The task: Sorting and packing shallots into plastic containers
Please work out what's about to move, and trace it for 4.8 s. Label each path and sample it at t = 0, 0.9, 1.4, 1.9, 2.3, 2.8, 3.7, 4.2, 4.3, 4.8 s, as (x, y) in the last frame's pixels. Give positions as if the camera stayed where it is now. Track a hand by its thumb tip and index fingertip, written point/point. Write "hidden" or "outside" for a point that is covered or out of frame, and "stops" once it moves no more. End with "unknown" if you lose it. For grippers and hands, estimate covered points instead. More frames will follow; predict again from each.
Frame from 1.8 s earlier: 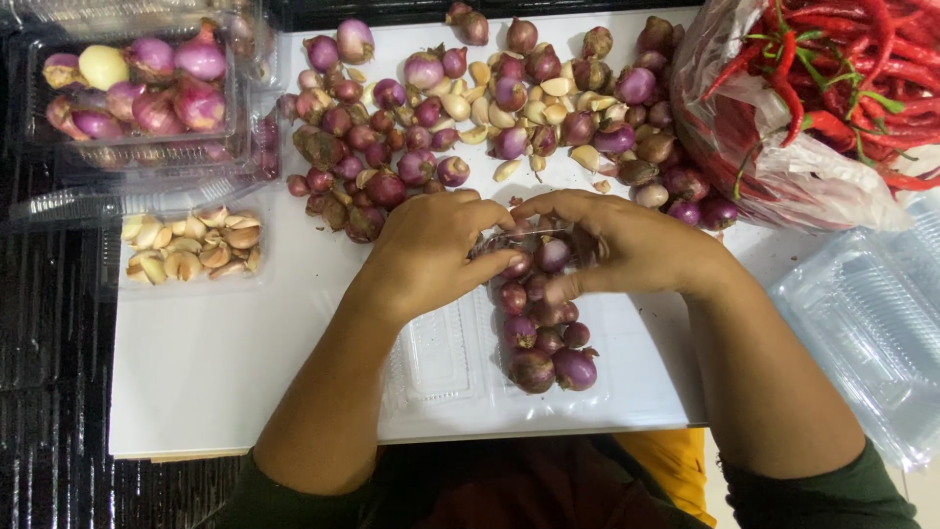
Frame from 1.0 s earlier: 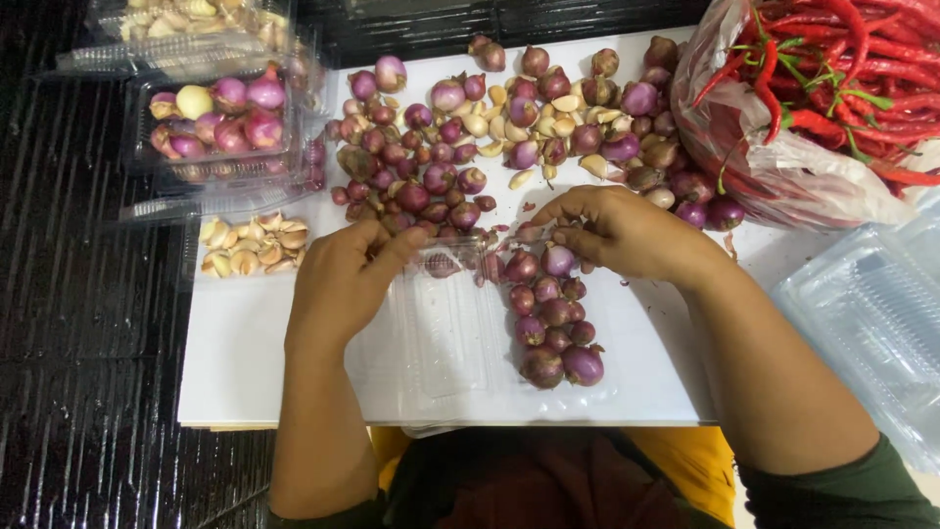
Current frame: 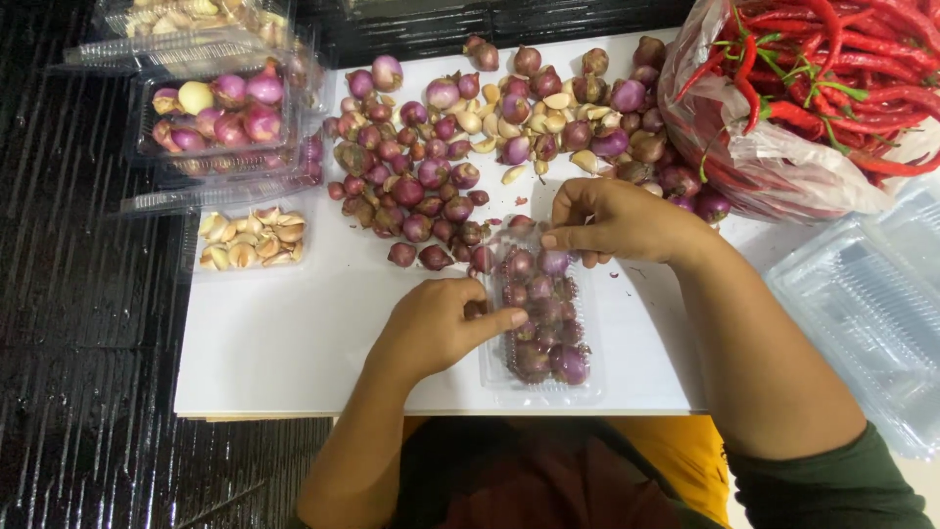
clear clamshell container filled with shallots: (540, 313) (459, 266) (400, 260) (313, 257) (277, 254) (274, 265) (243, 237) (231, 234) (224, 233) (225, 228)
left hand: (518, 318)/(479, 323) (434, 258)/(418, 240) (236, 215)/(211, 212) (229, 260)/(248, 260) (221, 264)/(173, 243) (219, 252)/(194, 267) (203, 255)/(145, 247) (243, 264)/(170, 237) (274, 268)/(153, 235) (255, 254)/(138, 236)
right hand: (550, 247)/(554, 234) (503, 248)/(482, 224) (423, 252)/(403, 234) (318, 240)/(314, 233) (268, 223)/(285, 209) (306, 289)/(296, 220) (287, 216)/(313, 183) (300, 236)/(311, 199) (303, 238)/(307, 196) (294, 233)/(315, 185)

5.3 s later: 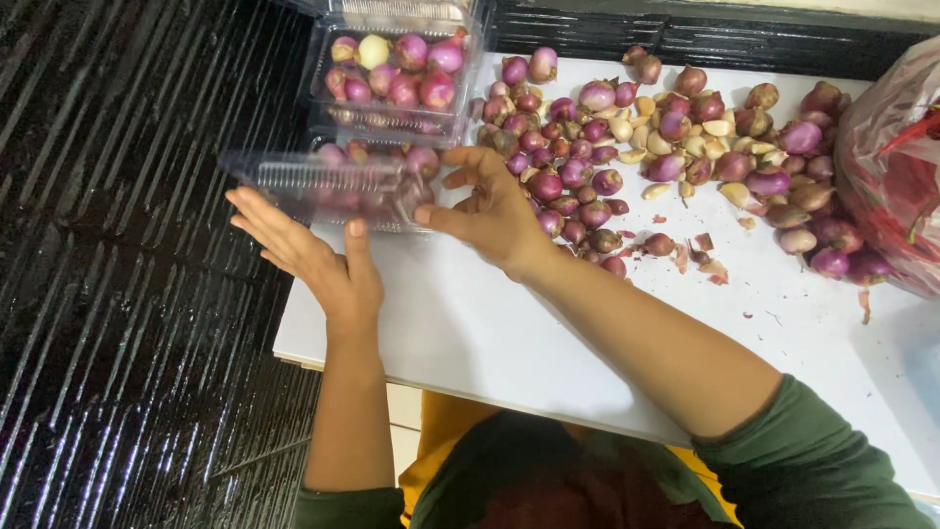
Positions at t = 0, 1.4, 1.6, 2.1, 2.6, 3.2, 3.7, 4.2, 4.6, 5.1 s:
clear plastic clamshell container: hidden hidden hidden hidden outside outside outside outside (747, 293) (675, 321)
left hand: (357, 216)/(248, 187) (392, 281)/(287, 263) (491, 282)/(456, 263) (691, 195)/(705, 150) (706, 221)/(723, 192) (835, 304)/(838, 261) (888, 410)/outside (911, 347)/(937, 303) (619, 99)/(748, 123) (637, 247)/(676, 203)
right hand: (422, 215)/(451, 160) (440, 205)/(444, 192) (465, 198)/(469, 188) (642, 201)/(640, 188) (901, 351)/(919, 325) outside outside outside (686, 437)/(689, 422) (751, 320)/(742, 307)

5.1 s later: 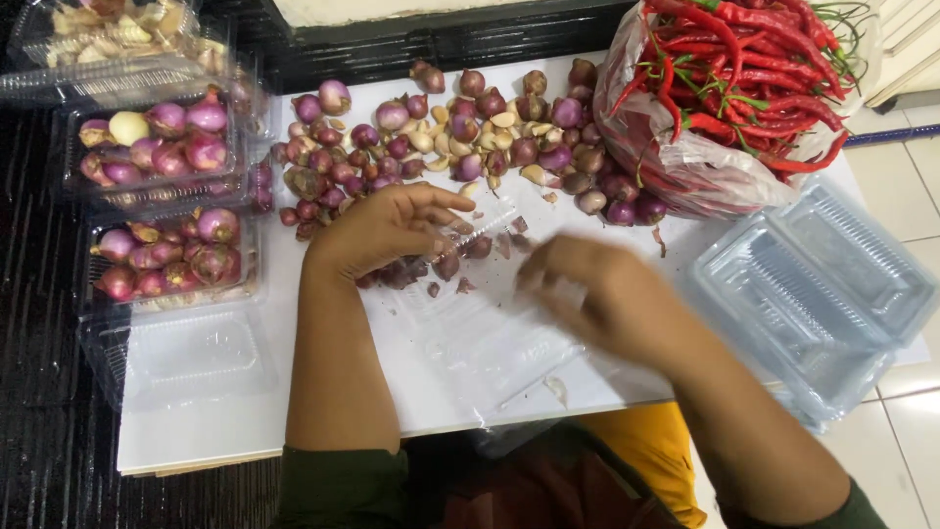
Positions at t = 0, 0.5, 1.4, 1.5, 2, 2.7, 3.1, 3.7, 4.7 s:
clear plastic clamshell container: (485, 316) (416, 332) (452, 299) (456, 296) (468, 314) stops
brownish shallot: hidden hidden hidden hidden hidden (353, 235) (372, 206) (400, 202) (400, 202)
left hand: (445, 255)/(470, 205) (362, 253)/(368, 209) (416, 217)/(417, 187) (419, 213)/(417, 183) (389, 178)/(382, 166) (357, 262)/(360, 232) (379, 229)/(375, 204) (368, 268)/(365, 249) (402, 254)/(395, 236)
right hand: (530, 299)/(524, 289) (446, 216)/(427, 190) (460, 172)/(450, 156) (474, 159)/(464, 143) (492, 166)/(489, 153) (491, 204)/(491, 185) (492, 208)/(488, 184) (494, 163)/(496, 150) (499, 183)/(500, 149)

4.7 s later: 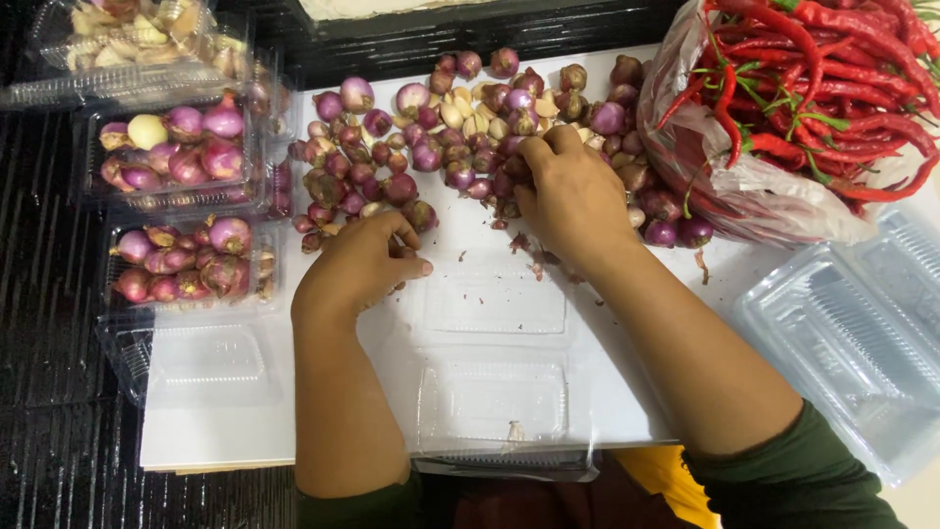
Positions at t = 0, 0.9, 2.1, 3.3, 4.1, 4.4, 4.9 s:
clear plastic clamshell container: (495, 350) (495, 350) (495, 350) (495, 350) (495, 350) (477, 307) (424, 213)
left hand: (417, 271)/(412, 249) (435, 197)/(421, 173) (435, 241)/(430, 215) (418, 243)/(413, 204) (434, 213)/(425, 178) (432, 201)/(431, 193) (390, 183)/(386, 173)
right hand: (525, 195)/(527, 158) (515, 176)/(502, 156) (463, 230)/(474, 207) (478, 239)/(519, 220) (520, 261)/(530, 232) (507, 230)/(509, 202) (511, 180)/(524, 110)

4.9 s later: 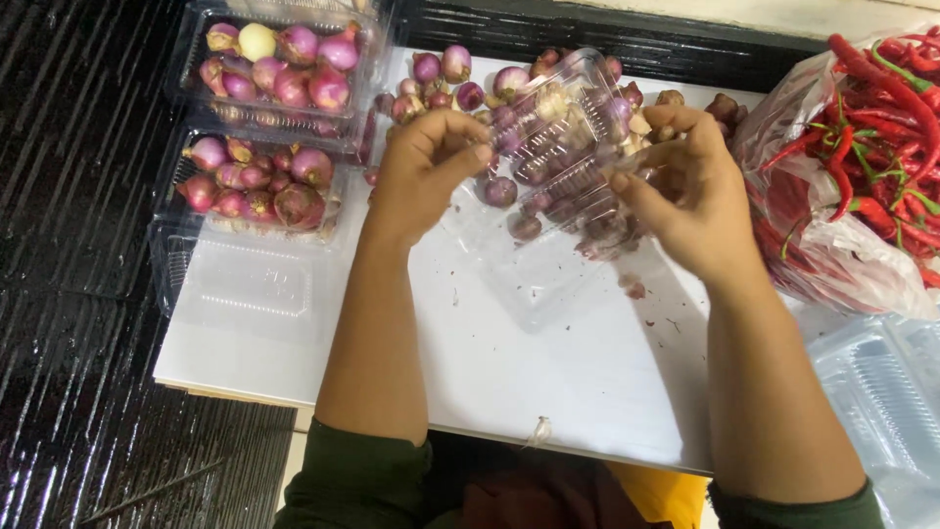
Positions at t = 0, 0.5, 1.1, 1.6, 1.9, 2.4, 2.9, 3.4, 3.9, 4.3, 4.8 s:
clear plastic clamshell container: (543, 191) (538, 236) (573, 334) (540, 345) (540, 345) (540, 345) (540, 345) (540, 345) (535, 338) stops
round purple shallot: hidden hidden (502, 195) (493, 195) (489, 195) (504, 197) (529, 234) (512, 257) (503, 271) stops
small pinkish red shallot: hidden hidden (524, 227) (524, 227) (524, 227) (524, 227) (526, 227) (527, 227) (529, 227) (538, 291) (573, 272)
left hand: (490, 156)/(490, 145) (438, 117)/(541, 164) (511, 212)/(513, 188) (503, 201)/(501, 175) (496, 212)/(504, 185) (507, 212)/(517, 187) (538, 262)/(542, 229) (518, 293)/(525, 267) (518, 253)/(511, 247) stops
right hand: (615, 183)/(650, 118) (624, 197)/(604, 167) (585, 233)/(592, 198) (539, 244)/(535, 229) (587, 209)/(584, 181) (574, 225)/(567, 178) (581, 220)/(573, 175) (534, 231)/(535, 215) (534, 247)/(530, 218) (544, 286)/(544, 266) (572, 237)/(570, 178)

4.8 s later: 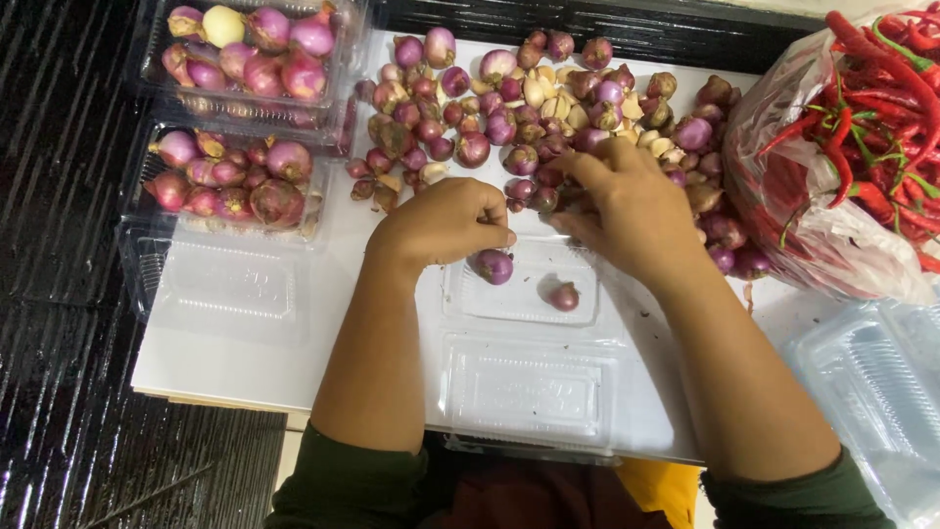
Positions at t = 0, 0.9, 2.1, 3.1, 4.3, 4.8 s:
small red shallot: (520, 191) (514, 196) (538, 268) hidden (532, 280) (532, 280)
small dark red shallot: (545, 198) (536, 201) hidden (550, 288) stops
reddish shallot: hidden hidden hidden hidden (567, 184) (541, 239)
left hand: (503, 242)/(500, 244) (528, 222)/(531, 176) (538, 295)/(551, 271) (555, 251)/(573, 266) (509, 185)/(510, 179) (506, 179)/(514, 147)
right hand: (565, 228)/(562, 166) (548, 220)/(533, 180) (551, 211)/(537, 159) (548, 204)/(531, 172) (564, 209)/(563, 171) (554, 263)/(538, 237)

